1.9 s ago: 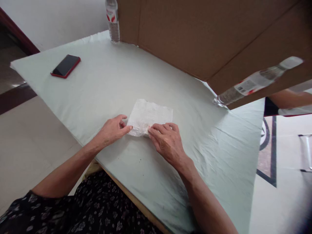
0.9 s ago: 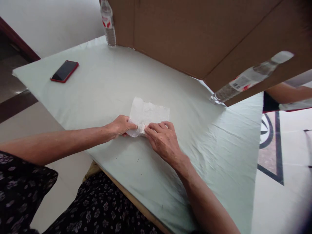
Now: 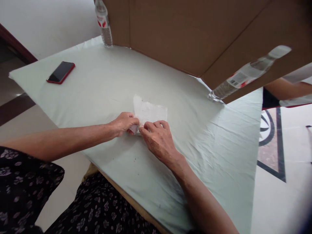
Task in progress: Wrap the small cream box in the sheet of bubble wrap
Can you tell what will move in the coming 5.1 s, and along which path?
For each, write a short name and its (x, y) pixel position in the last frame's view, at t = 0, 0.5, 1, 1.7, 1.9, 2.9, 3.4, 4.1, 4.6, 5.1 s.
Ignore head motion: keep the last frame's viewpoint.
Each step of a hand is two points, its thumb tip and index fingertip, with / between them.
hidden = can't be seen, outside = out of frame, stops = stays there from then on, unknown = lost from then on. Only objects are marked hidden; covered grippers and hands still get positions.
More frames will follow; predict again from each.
sheet of bubble wrap: (148, 115) (151, 114) (152, 115) (153, 122) (153, 122) (151, 118) (146, 116) (148, 119) (147, 117) (146, 124)
left hand: (139, 124)/(137, 122) (139, 124)/(137, 122) (140, 127)/(144, 126) (144, 127)/(146, 130) (145, 128)/(145, 130) (147, 130)/(146, 130) (143, 131)/(148, 121) (145, 131)/(148, 126) (146, 130)/(151, 126) (145, 130)/(139, 111)
right hand: (147, 131)/(142, 132) (148, 131)/(142, 132) (147, 132)/(144, 134) (167, 129)/(166, 126) (167, 135)/(171, 129) (152, 124)/(162, 112) (151, 131)/(151, 115) (154, 119)/(157, 115) (147, 115)/(152, 116) (147, 120)/(145, 121)

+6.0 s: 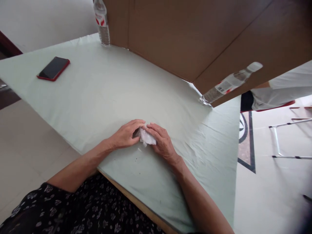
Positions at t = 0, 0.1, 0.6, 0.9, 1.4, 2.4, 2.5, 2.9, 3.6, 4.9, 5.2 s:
sheet of bubble wrap: (147, 136) (146, 132) (143, 132) (143, 131) (143, 131) (141, 132) (141, 131) (142, 131) (141, 126) (143, 124) (147, 124)
small cream box: hidden hidden (143, 133) (143, 134) (143, 136) (141, 132) (140, 132) (143, 131) (141, 126) (143, 131) (145, 130)
left hand: (138, 135)/(146, 128) (140, 132)/(144, 126) (142, 125)/(137, 130) (142, 134)/(146, 121) (143, 132)/(142, 116) (140, 125)/(143, 118) (140, 125)/(143, 118) (139, 124)/(140, 116) (137, 122)/(138, 114) (141, 133)/(142, 113) (142, 135)/(143, 113)
right hand: (151, 138)/(144, 129) (149, 135)/(144, 127) (141, 137)/(144, 124) (142, 137)/(142, 126) (146, 117)/(146, 120) (143, 128)/(140, 128) (144, 132)/(140, 132) (151, 132)/(150, 116) (141, 133)/(140, 117) (151, 113)/(149, 116) (156, 100)/(155, 104)

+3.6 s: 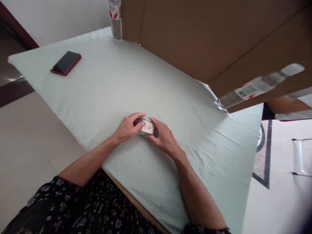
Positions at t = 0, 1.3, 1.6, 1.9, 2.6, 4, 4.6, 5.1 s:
sheet of bubble wrap: (147, 128) (150, 127) (154, 127) (152, 129) (154, 121) (152, 119) (149, 129) (149, 127)
small cream box: (147, 128) (149, 133) (152, 133) (147, 143) (149, 134) (151, 127) (153, 127) (197, 136)
left hand: (144, 123)/(145, 115) (148, 135)/(150, 114) (148, 138)/(151, 114) (149, 130)/(151, 121) (141, 121)/(142, 113) (138, 118)/(138, 106) (141, 141)/(145, 119) (142, 143)/(146, 119)
right hand: (146, 135)/(147, 118) (160, 115)/(158, 118) (166, 102)/(165, 106) (171, 101)/(169, 103) (166, 118)/(167, 123) (158, 141)/(153, 137) (153, 131)/(153, 120) (185, 131)/(195, 119)

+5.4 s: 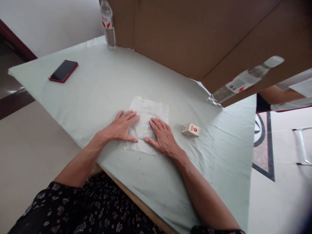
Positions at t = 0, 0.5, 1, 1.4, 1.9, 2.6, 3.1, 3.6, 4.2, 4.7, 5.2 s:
small cream box: (191, 131) (191, 131) (185, 129) (145, 127) stops
left hand: (136, 141)/(138, 117) (138, 143)/(141, 127) (137, 143)/(140, 123) (138, 144)/(140, 121) (138, 144)/(140, 122) (137, 144)/(139, 122) (130, 139)/(137, 121) (130, 139)/(137, 122) (130, 139)/(137, 122) (124, 151)/(134, 141) (138, 136)/(139, 135)
right hand: (142, 138)/(147, 121) (150, 136)/(153, 120) (180, 131)/(185, 121) (145, 133)/(144, 121) (146, 132)/(144, 119) (146, 133)/(146, 118) (146, 133)/(147, 119) (146, 133)/(147, 119) (146, 133)/(147, 119) (148, 155)/(145, 141) (154, 135)/(151, 136)

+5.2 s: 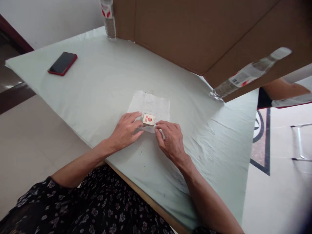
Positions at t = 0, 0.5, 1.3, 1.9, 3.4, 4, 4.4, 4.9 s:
sheet of bubble wrap: (149, 113) (150, 110) (151, 115) (149, 114) (154, 112) (158, 119) stops
small cream box: (149, 120) (150, 119) (149, 126) (145, 126) hidden (151, 127) stops
left hand: (141, 130)/(142, 128) (148, 118)/(145, 120) (147, 123)/(146, 123) (133, 120)/(133, 116) (143, 119)/(141, 118) (147, 125)/(149, 125) (149, 126)/(152, 125) (149, 126)/(151, 127)
right hand: (157, 129)/(154, 129) (155, 117)/(156, 120) (161, 120)/(159, 120) (146, 129)/(143, 126) (150, 130)/(147, 124) (169, 134)/(172, 128) (159, 124)/(174, 114) (158, 123)/(167, 111)

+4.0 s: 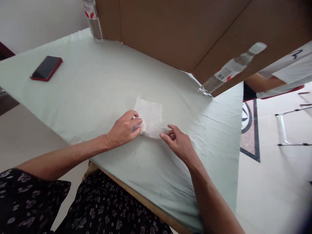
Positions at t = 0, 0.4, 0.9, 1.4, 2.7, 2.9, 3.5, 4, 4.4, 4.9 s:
sheet of bubble wrap: (149, 118) (149, 118) (149, 118) (145, 113) (144, 115) (144, 116) (144, 117) (144, 127) (140, 133) (139, 129)
small cream box: (143, 127) (146, 128) (145, 128) hidden hidden hidden hidden hidden hidden (138, 135)
left hand: (139, 126)/(141, 125) (140, 126)/(144, 125) (141, 127)/(144, 127) (140, 128)/(145, 123) (141, 127)/(144, 121) (140, 127)/(145, 123) (140, 126)/(143, 120) (142, 127)/(142, 121) (134, 132)/(138, 126) (138, 125)/(135, 128)
right hand: (161, 133)/(165, 126) (151, 123)/(166, 112) (150, 122)/(158, 110) (146, 120)/(153, 109) (151, 114)/(153, 110) (144, 110)/(148, 108) (143, 111)/(143, 110) (144, 125)/(141, 125) (144, 139)/(138, 129) (143, 125)/(142, 128)

